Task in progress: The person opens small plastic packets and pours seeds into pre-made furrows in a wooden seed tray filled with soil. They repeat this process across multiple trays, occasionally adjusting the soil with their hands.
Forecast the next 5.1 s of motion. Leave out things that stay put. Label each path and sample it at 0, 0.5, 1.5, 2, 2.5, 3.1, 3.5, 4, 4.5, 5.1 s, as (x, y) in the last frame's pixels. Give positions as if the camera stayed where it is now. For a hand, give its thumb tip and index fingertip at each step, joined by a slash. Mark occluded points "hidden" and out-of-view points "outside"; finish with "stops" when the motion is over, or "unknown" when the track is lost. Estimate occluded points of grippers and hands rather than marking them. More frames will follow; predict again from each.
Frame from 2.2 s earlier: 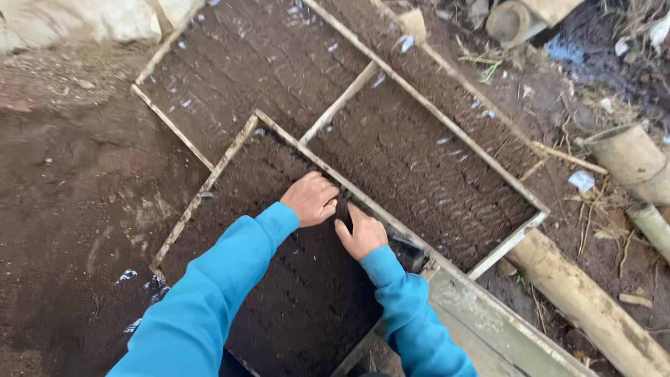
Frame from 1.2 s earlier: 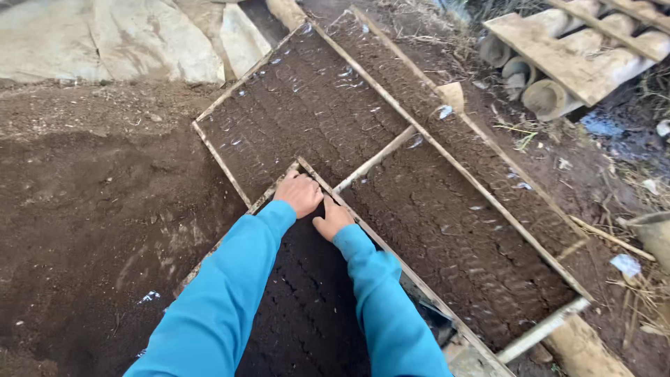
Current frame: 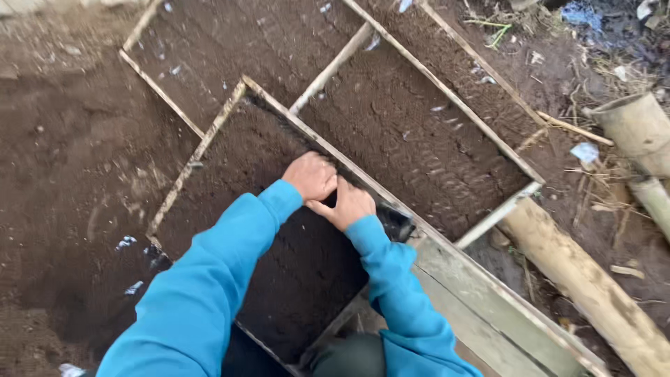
left hand: (339, 178)/(325, 179) (304, 150)/(290, 153) (39, 355)/(21, 376) outside outside outside outside outside outside (149, 374)/(149, 370)
right hand: (309, 205)/(339, 183) (280, 171)/(302, 151) (227, 322)/(235, 308) outside outside (174, 318)/(176, 306) outside (253, 363)/(275, 344) (198, 316)/(193, 313) (159, 302)/(185, 290)

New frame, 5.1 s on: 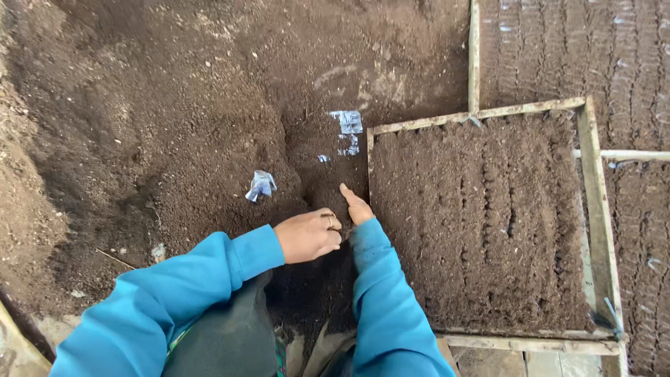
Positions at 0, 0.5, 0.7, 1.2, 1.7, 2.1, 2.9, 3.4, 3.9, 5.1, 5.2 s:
small clear plastic bag: hidden (333, 239) (328, 242) (315, 250) (307, 240) (335, 229) (607, 296) (607, 314) (586, 314) stops
small clear plastic bag: hidden hidden hidden hidden hidden hidden (239, 189) (260, 192) (289, 219) (319, 230) (320, 233)
left hand: (342, 247)/(335, 241) (328, 237)/(329, 233) (328, 237)/(325, 234) (328, 242)/(322, 243) (317, 258)/(320, 240) (320, 247)/(336, 200) (236, 197)/(233, 186) (244, 192)/(256, 189) (283, 211)/(288, 209) (319, 222)/(325, 225) (321, 227)/(327, 228)
right hand: (337, 183)/(343, 188) (337, 248)/(338, 215) (348, 218)/(368, 211) (332, 249)/(339, 216) (334, 219)/(344, 211) (325, 251)/(337, 220) (601, 311)/(593, 299) (591, 325)/(581, 327) (384, 220)/(402, 176) (337, 181)/(340, 182) (328, 182)/(326, 187)

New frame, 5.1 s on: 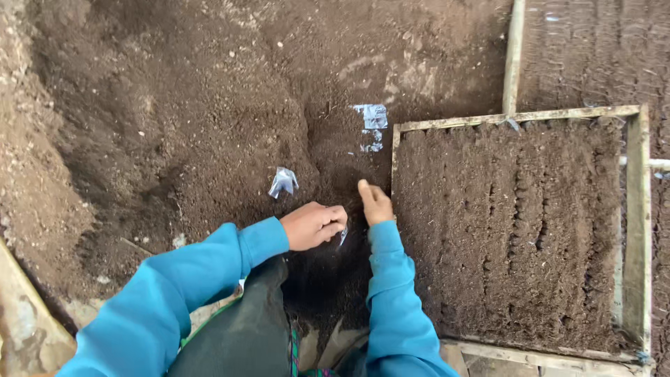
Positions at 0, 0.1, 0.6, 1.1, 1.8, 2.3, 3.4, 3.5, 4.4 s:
small clear plastic bag: (342, 236) (343, 239) hidden hidden (339, 221) (327, 255) (632, 317) (621, 320) (620, 324)
small clear plastic bag: hidden hidden hidden hidden hidden hidden (274, 185) (272, 189) (329, 237)
left hand: (342, 228)/(348, 230) (344, 233)/(350, 233) (341, 235)/(342, 232) (343, 224)/(339, 222) (336, 234)/(337, 230) (327, 261)/(329, 247) (268, 191)/(266, 181) (269, 188)/(267, 179) (327, 220)/(330, 220)
right hand: (361, 184)/(362, 184) (351, 184)/(348, 188) (341, 174)/(347, 177) (353, 183)/(341, 188) (358, 229)/(364, 197) (333, 244)/(343, 237) (643, 345)/(617, 317) (638, 343)/(613, 316) (330, 147)/(333, 148)

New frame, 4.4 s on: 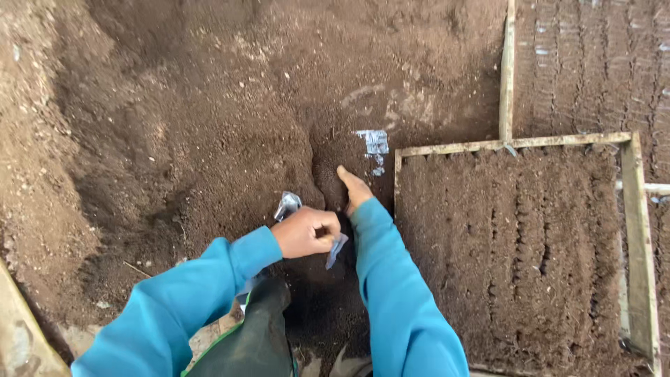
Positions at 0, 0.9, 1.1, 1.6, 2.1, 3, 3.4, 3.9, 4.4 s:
small clear plastic bag: (336, 250) (345, 226) (346, 222) (342, 236) (338, 252) (344, 250) (548, 289) (641, 335) (633, 347)
left hand: (334, 234)/(337, 233) (345, 242)/(348, 244) (340, 237)/(340, 234) (338, 239)/(337, 236) (341, 262)/(341, 248) (338, 258)/(338, 220) (339, 265)/(349, 219) (316, 257)/(329, 237) (317, 250)/(327, 233)
right hand: (337, 162)/(339, 162) (367, 190)/(362, 197) (365, 201)/(346, 205) (351, 186)/(353, 189) (349, 253)/(354, 217) (344, 253)/(342, 233) (528, 301)/(526, 278) (631, 339)/(617, 320) (554, 324)/(554, 307)

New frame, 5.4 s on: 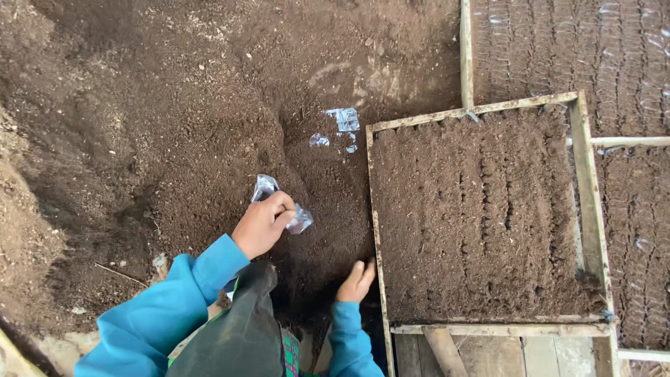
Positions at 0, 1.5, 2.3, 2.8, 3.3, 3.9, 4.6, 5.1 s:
small clear plastic bag: (297, 219) hidden (336, 222) (321, 243) (318, 240) (515, 237) (600, 268) (596, 273)
left hand: (291, 210)/(294, 210) (335, 231)/(332, 232) (332, 230)/(332, 229) (333, 261)/(331, 233) (324, 254)/(316, 251) (331, 251)/(345, 212) (328, 247)/(337, 227) (299, 230)/(312, 213)
right hand: (358, 259)/(368, 252) (350, 165)/(339, 170) (322, 177)/(320, 175) (337, 246)/(344, 212) (326, 218)/(325, 214) (499, 250)/(498, 237) (584, 280)/(575, 277) (357, 158)/(353, 136)

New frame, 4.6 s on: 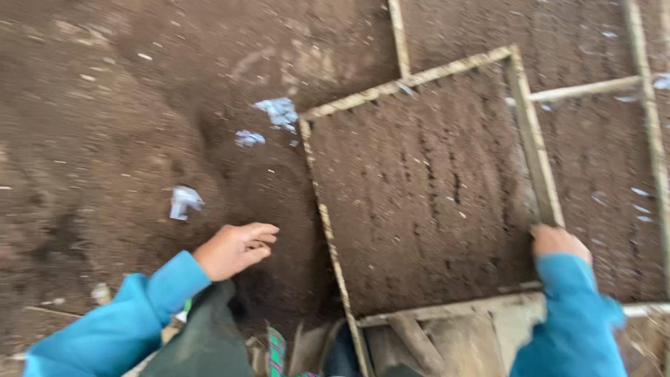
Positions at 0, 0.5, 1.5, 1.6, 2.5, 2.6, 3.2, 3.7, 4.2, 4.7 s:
small clear plastic bag: (537, 230) (527, 237) (499, 256) stops
small clear plastic bag: (249, 138) (249, 138) (234, 212) (249, 206) (217, 239) (227, 232) (265, 223) (262, 223) hidden hidden
left hand: (261, 253)/(271, 229) (219, 241)/(232, 220) (207, 216)/(204, 216) (219, 209)/(213, 213) (175, 229)/(184, 226) (180, 224)/(188, 221) (230, 220)/(233, 228) (223, 227)/(233, 227) (258, 210)/(255, 213) (248, 217)/(246, 216)
right hand: (535, 242)/(528, 239) (283, 153)/(274, 130) (293, 213)/(309, 200) (281, 200)/(296, 188) (268, 125)/(285, 121) (243, 106)/(257, 108) (247, 197)/(242, 182) (260, 164)/(275, 156) (254, 154)/(243, 155) (266, 151)/(270, 150)

